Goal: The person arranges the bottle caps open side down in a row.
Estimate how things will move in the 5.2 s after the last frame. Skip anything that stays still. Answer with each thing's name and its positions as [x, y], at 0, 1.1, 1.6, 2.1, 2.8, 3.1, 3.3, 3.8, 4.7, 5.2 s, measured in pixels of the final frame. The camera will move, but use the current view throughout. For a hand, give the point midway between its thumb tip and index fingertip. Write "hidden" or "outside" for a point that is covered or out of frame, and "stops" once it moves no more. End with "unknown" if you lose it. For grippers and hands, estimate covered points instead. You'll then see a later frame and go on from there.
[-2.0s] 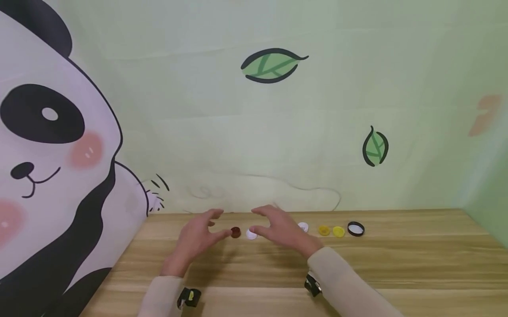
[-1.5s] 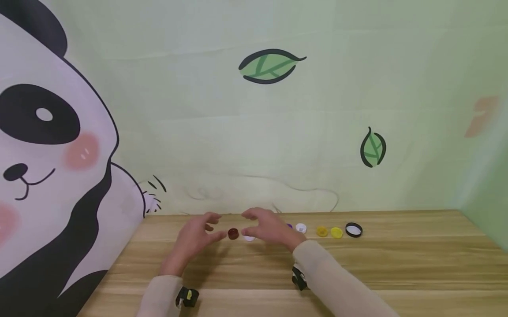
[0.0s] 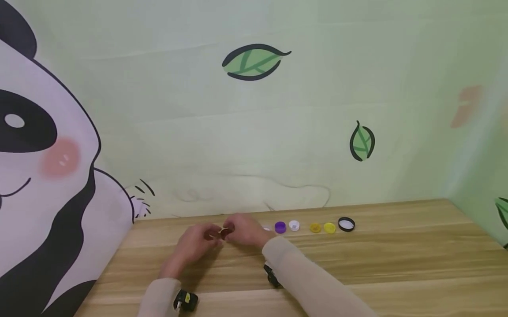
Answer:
brown bottle cap: [225, 233] [227, 228] [230, 228] [231, 230] [230, 229] [232, 228] [232, 229] [230, 229] [226, 240] [224, 247]
left hand: [221, 230] [222, 224] [225, 224] [229, 226] [228, 224] [229, 223] [229, 223] [229, 223] [227, 234] [222, 242]
right hand: [225, 229] [224, 224] [227, 223] [229, 223] [230, 225] [231, 223] [231, 221] [229, 222] [227, 235] [225, 242]

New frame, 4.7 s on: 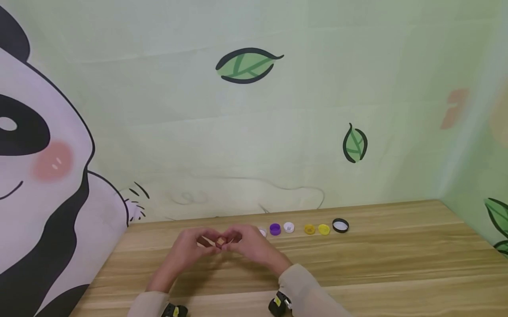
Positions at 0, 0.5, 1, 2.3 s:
brown bottle cap: [221, 242] [218, 249] [218, 253] [218, 258]
left hand: [222, 236] [217, 244] [218, 249] [218, 252]
right hand: [222, 237] [220, 244] [219, 247] [221, 249]

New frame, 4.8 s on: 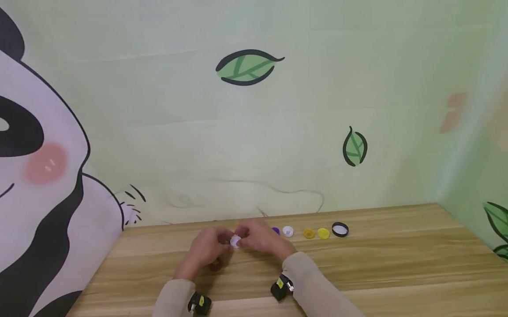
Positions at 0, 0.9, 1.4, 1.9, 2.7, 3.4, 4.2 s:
white bottle cap with printed top: [236, 241] [234, 238] [236, 236] [237, 235] [235, 237] [236, 241] [235, 252]
left hand: [234, 237] [233, 233] [233, 232] [234, 231] [234, 232] [235, 237] [234, 248]
right hand: [235, 234] [234, 228] [235, 233] [237, 231] [235, 229] [237, 237] [237, 246]

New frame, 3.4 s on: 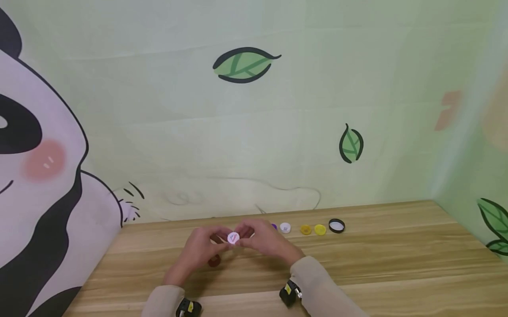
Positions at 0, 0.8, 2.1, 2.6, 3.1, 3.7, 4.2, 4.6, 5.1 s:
white bottle cap with printed top: [233, 238] [233, 248] [234, 257] stops
left hand: [233, 234] [232, 244] [232, 252] [231, 251] [236, 231] [247, 224] [249, 228] stops
right hand: [234, 234] [235, 242] [236, 250] [235, 248] [240, 229] [250, 219] [254, 220] [254, 223] [254, 226]

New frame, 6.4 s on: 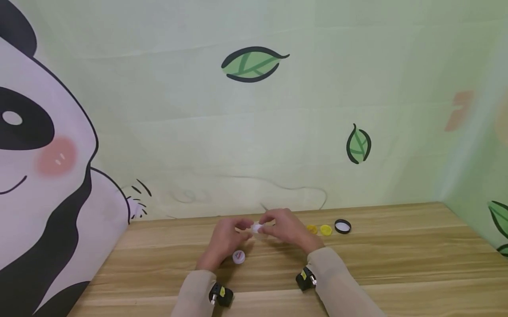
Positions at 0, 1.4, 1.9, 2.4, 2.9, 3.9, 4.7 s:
plain white bottle cap: [257, 228] [258, 225] [258, 227] [260, 231] [259, 238] [260, 251] [260, 253]
left hand: [250, 224] [253, 220] [255, 222] [257, 226] [256, 234] [256, 246] [256, 248]
right hand: [256, 222] [257, 216] [257, 222] [258, 226] [258, 234] [259, 245] [260, 247]

